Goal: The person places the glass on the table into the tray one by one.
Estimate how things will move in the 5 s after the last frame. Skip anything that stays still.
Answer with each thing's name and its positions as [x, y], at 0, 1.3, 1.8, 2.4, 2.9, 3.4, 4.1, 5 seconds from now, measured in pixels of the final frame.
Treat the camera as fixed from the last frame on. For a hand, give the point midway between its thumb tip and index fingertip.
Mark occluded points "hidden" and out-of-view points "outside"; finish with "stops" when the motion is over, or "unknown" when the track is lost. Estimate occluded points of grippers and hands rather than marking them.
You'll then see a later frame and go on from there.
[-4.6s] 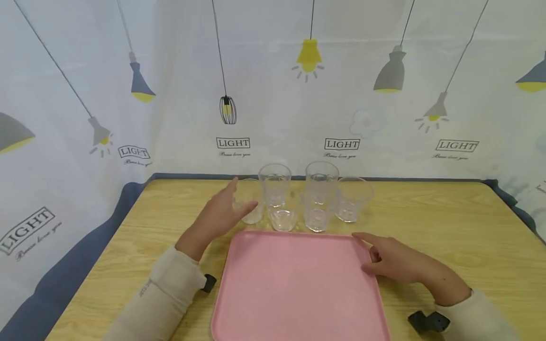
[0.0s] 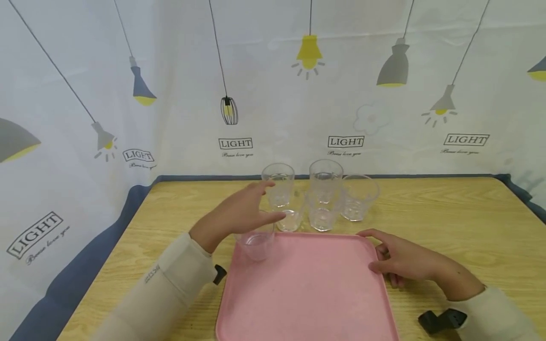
clear glass tumbler: [288, 209] [288, 209] [288, 205] [289, 200] [291, 206] [285, 226] [257, 259] [247, 284]
left hand: [281, 196] [293, 196] [292, 192] [294, 189] [298, 197] [292, 218] [266, 250] [258, 274]

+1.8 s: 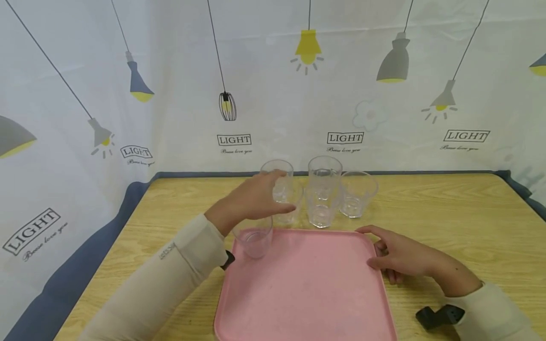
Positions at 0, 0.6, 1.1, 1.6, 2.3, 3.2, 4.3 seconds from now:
clear glass tumbler: [287, 202] [287, 197] [289, 203] [283, 223] [255, 256] [245, 281] [247, 287]
left hand: [290, 189] [293, 186] [297, 194] [290, 215] [264, 247] [257, 271] [250, 215]

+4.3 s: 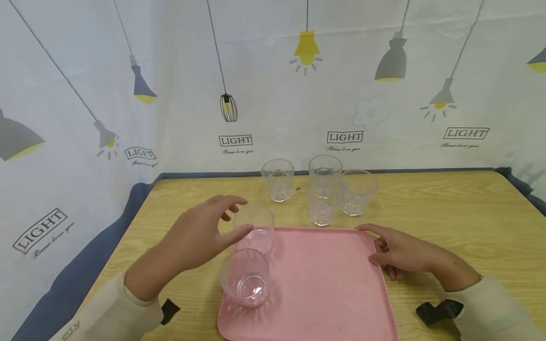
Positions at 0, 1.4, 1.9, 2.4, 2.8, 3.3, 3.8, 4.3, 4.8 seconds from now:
clear glass tumbler: [278, 180] [278, 180] [281, 177] [279, 178] [277, 180] [278, 180] [281, 187] [288, 200] [294, 213]
left hand: [252, 213] [280, 169] [279, 171] [279, 171] [277, 174] [277, 173] [282, 180] [290, 192] [296, 206]

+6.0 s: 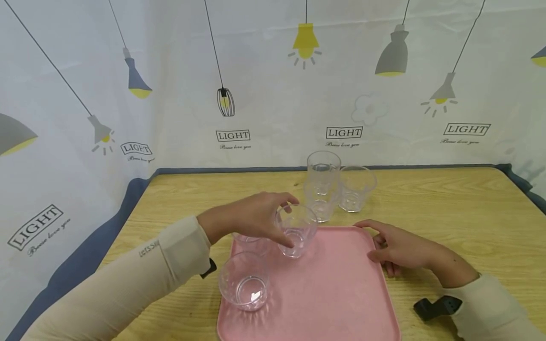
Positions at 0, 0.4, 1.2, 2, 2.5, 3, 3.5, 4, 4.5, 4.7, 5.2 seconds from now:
left hand: [296, 221] [295, 222] [297, 222] [303, 204] [309, 190] [317, 186] [320, 191] [319, 195] [320, 194] [320, 193] [323, 191]

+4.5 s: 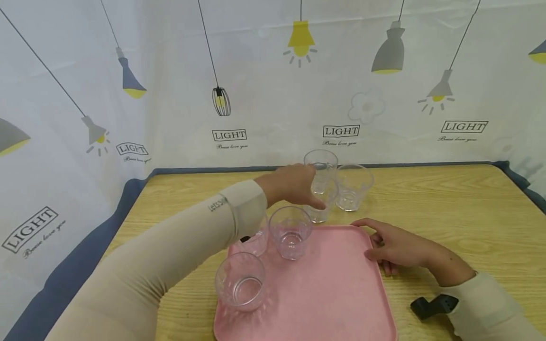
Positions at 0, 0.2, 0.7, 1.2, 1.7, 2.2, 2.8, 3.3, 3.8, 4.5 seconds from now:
clear glass tumbler: [320, 200] [320, 200] [321, 199] [322, 191] [324, 190] [325, 194] [325, 223] [311, 260] [299, 272] [296, 278]
left hand: [316, 194] [317, 192] [320, 191] [320, 182] [322, 179] [322, 182] [324, 213] [312, 249] [299, 264] [295, 273]

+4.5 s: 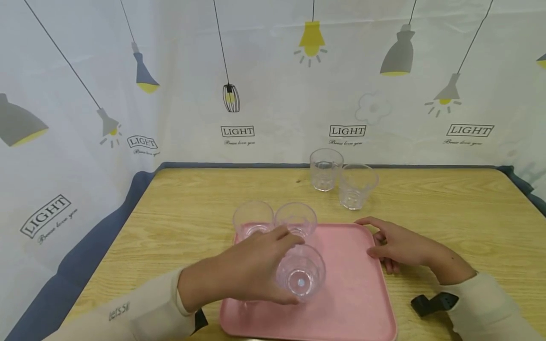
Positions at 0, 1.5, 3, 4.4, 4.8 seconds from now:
left hand: [300, 267] [240, 199] [252, 219] stops
right hand: [356, 233] [355, 233] [355, 233] [359, 176] [357, 175]

